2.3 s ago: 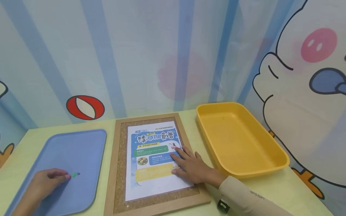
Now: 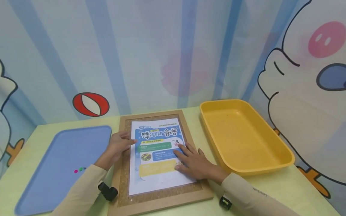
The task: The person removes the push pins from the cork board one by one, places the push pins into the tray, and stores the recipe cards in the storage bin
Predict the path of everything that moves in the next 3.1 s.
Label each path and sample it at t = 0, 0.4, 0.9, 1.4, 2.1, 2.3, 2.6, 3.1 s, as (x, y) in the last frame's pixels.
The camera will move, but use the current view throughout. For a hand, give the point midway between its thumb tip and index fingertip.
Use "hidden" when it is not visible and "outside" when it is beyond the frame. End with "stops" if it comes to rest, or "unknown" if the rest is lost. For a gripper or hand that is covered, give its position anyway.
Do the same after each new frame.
left hand: (135, 134) (135, 138) (135, 140) (134, 138) (127, 139) (126, 139) (130, 135) unknown

